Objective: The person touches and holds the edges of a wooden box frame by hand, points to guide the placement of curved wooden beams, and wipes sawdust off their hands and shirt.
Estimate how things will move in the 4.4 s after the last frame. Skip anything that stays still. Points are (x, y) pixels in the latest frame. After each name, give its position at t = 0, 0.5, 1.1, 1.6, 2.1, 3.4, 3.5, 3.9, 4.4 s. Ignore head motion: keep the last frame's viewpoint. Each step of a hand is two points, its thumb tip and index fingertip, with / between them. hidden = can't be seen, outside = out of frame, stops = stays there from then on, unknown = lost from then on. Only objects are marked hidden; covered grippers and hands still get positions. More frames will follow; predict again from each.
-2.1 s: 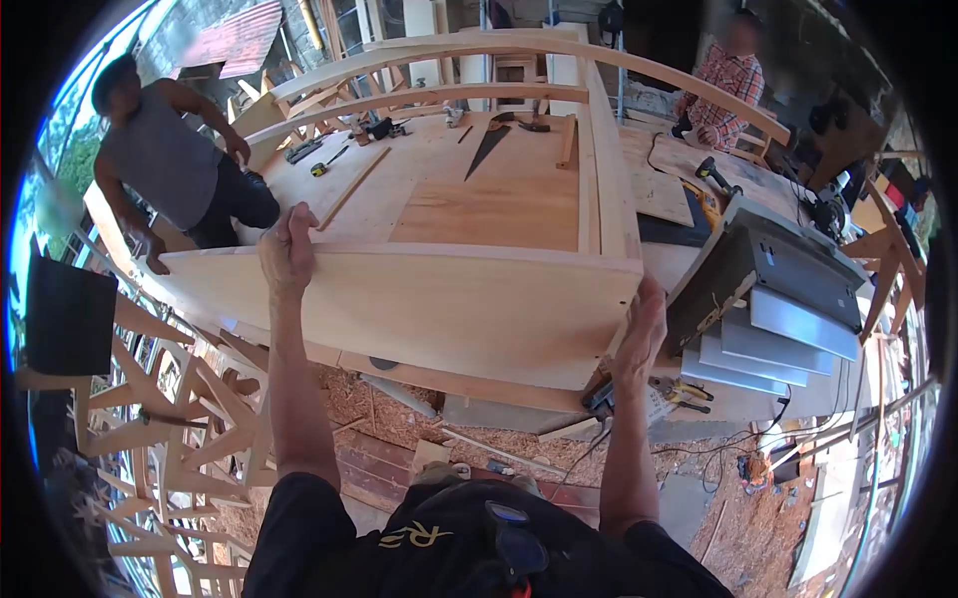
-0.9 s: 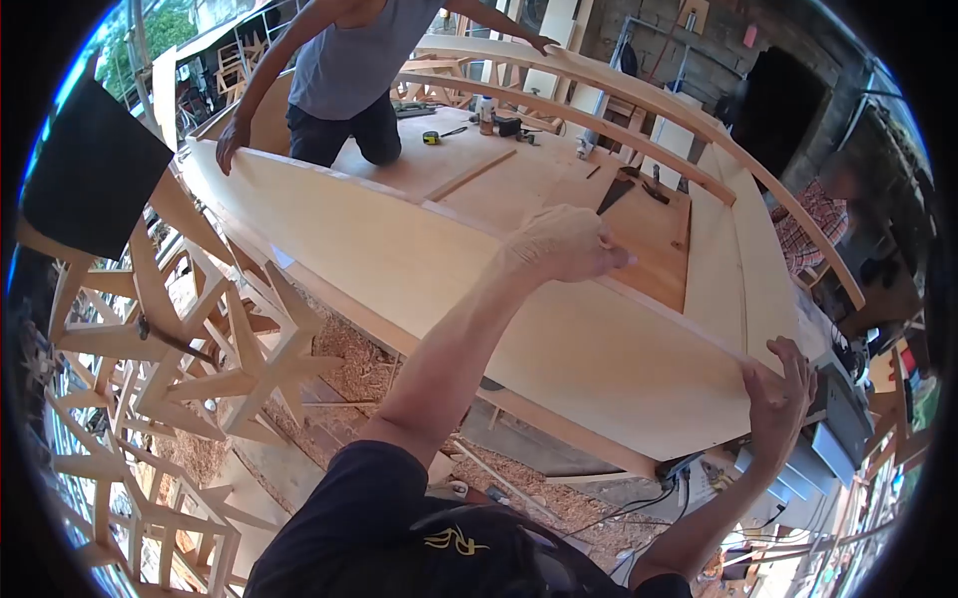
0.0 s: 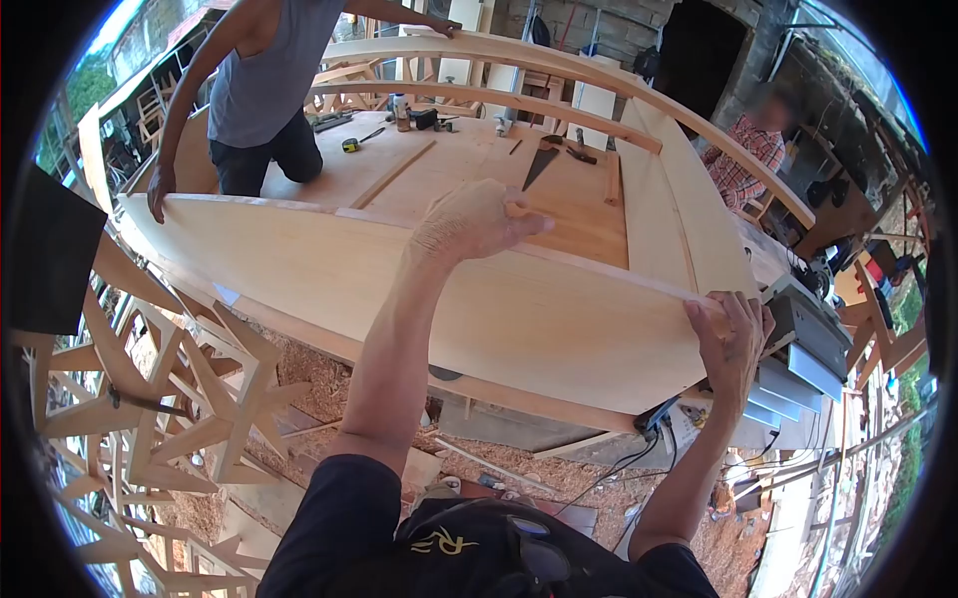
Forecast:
left hand: (546, 226)/(516, 211) (540, 205)/(515, 154) (433, 224)/(369, 165) (434, 225)/(364, 168) unknown
right hand: (697, 311)/(714, 300) (693, 306)/(725, 276) (731, 317)/(772, 306) (727, 322)/(767, 309) (728, 326)/(770, 311) (732, 329)/(767, 314) (735, 330)/(768, 315) (747, 328)/(768, 312) unknown

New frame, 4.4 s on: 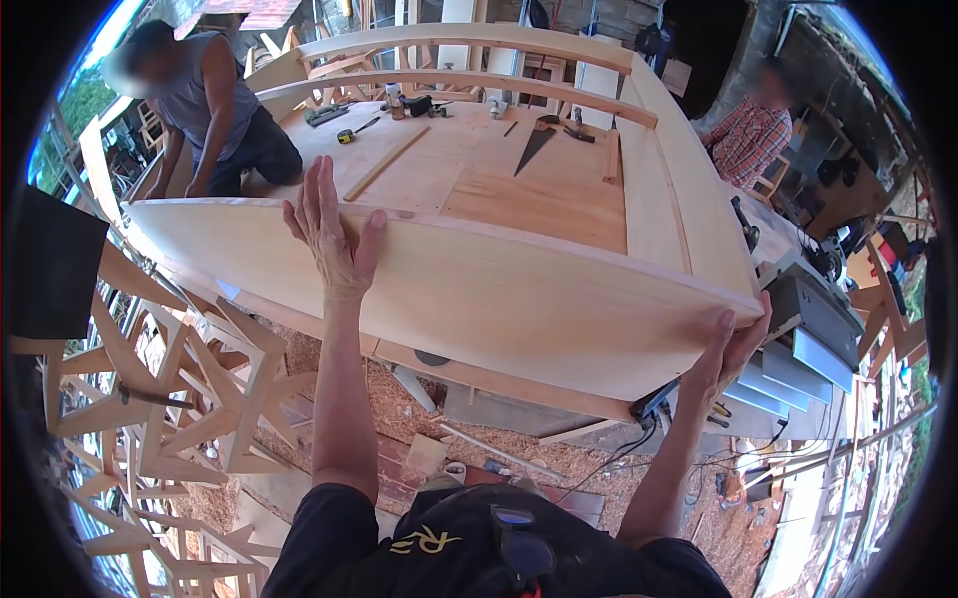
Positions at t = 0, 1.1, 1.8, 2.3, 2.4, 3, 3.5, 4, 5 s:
left hand: (384, 212)/(325, 163) (384, 211)/(337, 161) (380, 206)/(340, 157) (372, 147)/(345, 133) (375, 146)/(345, 130) (370, 142)/(343, 130) (370, 141)/(341, 132) (352, 165)/(345, 148) (358, 135)/(341, 144)

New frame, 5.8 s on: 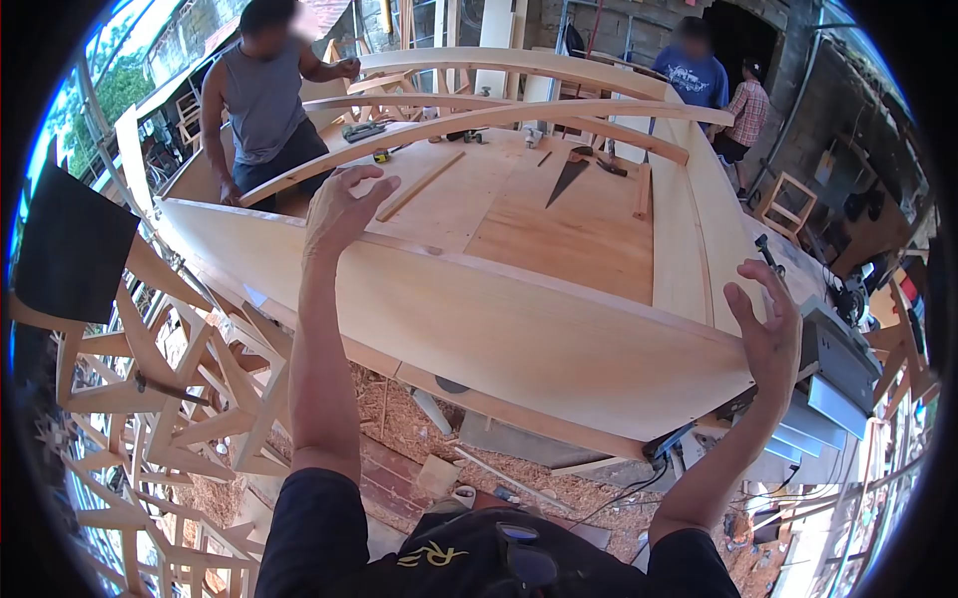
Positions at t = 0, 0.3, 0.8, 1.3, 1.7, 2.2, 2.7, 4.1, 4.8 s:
left hand: (398, 182)/(378, 177) (397, 182)/(377, 176) (397, 185)/(375, 176) (533, 142)/(477, 145) (572, 302)/(476, 243) (273, 179)/(249, 188) (244, 218)/(236, 192) (388, 169)/(374, 166) (387, 171)/(374, 169)
right hand: (730, 290)/(745, 275) (729, 290)/(745, 275) (741, 283)/(754, 271) (710, 320)/(723, 316) (709, 323)/(724, 325) (711, 323)/(723, 323) (704, 331)/(720, 331) (741, 359)/(758, 341) (738, 365)/(759, 339)

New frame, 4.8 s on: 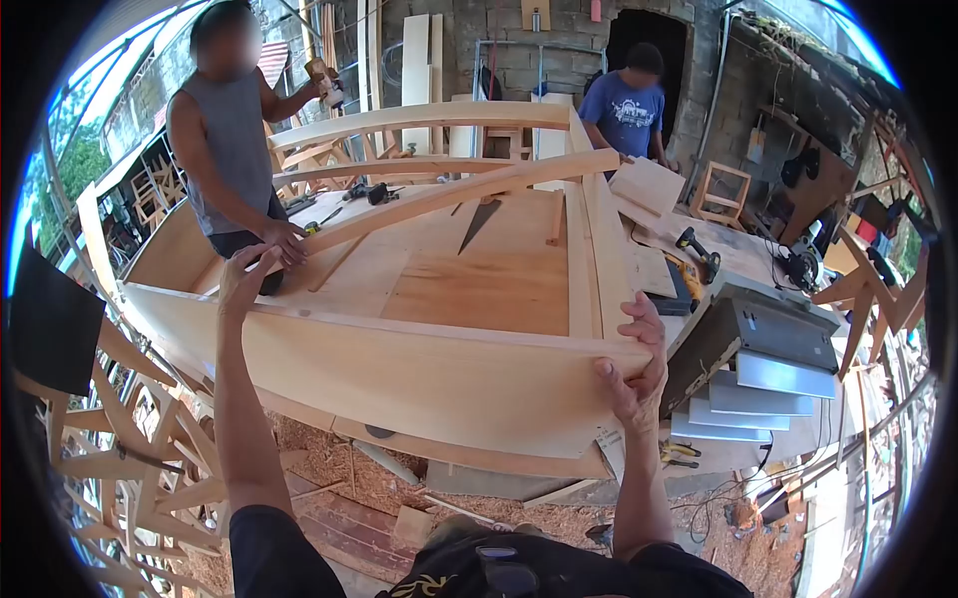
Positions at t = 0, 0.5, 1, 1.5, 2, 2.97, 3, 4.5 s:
left hand: (275, 252)/(270, 250) (276, 254)/(261, 249) (274, 249)/(263, 242) (363, 281)/(335, 255) (362, 287)/(338, 261) (353, 278)/(332, 256) stops
right hand: (597, 365)/(623, 333) (590, 367)/(629, 325) (592, 370)/(637, 317) (590, 376)/(635, 324) (590, 379)/(635, 327) (587, 372)/(634, 320) stops

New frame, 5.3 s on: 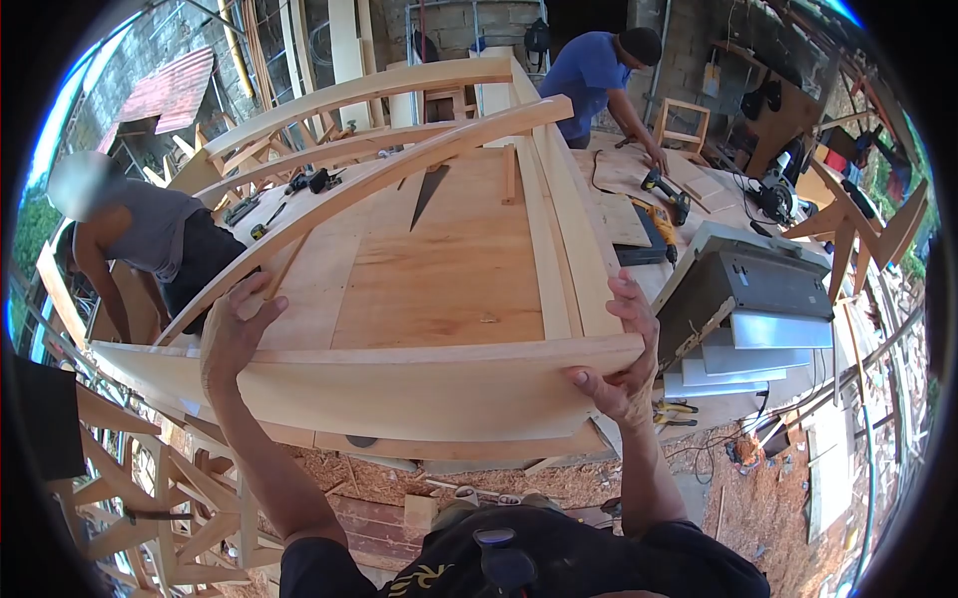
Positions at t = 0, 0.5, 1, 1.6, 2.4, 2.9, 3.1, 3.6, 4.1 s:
left hand: (283, 304)/(264, 281) (284, 303)/(262, 279) (284, 302)/(262, 278) (284, 301)/(264, 280) (285, 304)/(264, 283) (280, 300)/(260, 279) (280, 301)/(260, 279) (274, 294)/(249, 264) (259, 286)/(234, 257)
right hand: (567, 377)/(612, 303) (566, 377)/(614, 299) (571, 382)/(613, 301) (693, 254)/(660, 216) (586, 369)/(607, 300) (585, 372)/(608, 303) (571, 376)/(607, 301) (574, 374)/(611, 297) (582, 366)/(618, 285)

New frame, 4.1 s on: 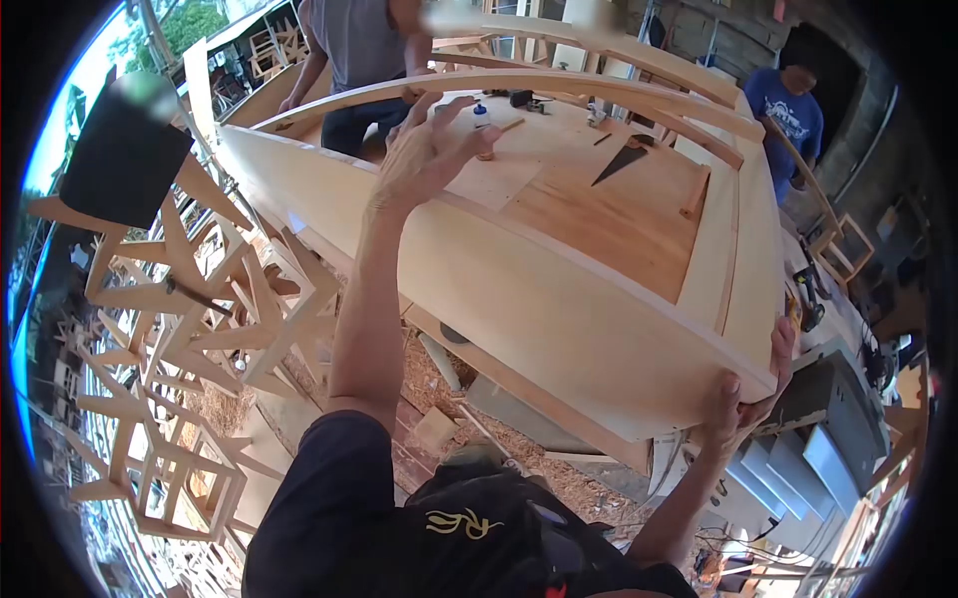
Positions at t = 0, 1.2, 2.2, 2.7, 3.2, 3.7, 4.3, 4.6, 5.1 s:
left hand: (497, 139)/(467, 105) (412, 168)/(352, 132) (386, 174)/(338, 156) (384, 170)/(338, 149) (466, 140)/(442, 95) (485, 125)/(455, 71) (471, 129)/(432, 74) (471, 135)/(438, 81) (471, 147)/(459, 100)
right hand: (729, 378)/(781, 333) (760, 419)/(785, 370) (726, 363)/(737, 337) (747, 390)/(751, 365) (748, 408)/(750, 381) (741, 442)/(741, 411) (742, 406)/(754, 357) (751, 404)/(757, 358) (705, 386)/(746, 384)

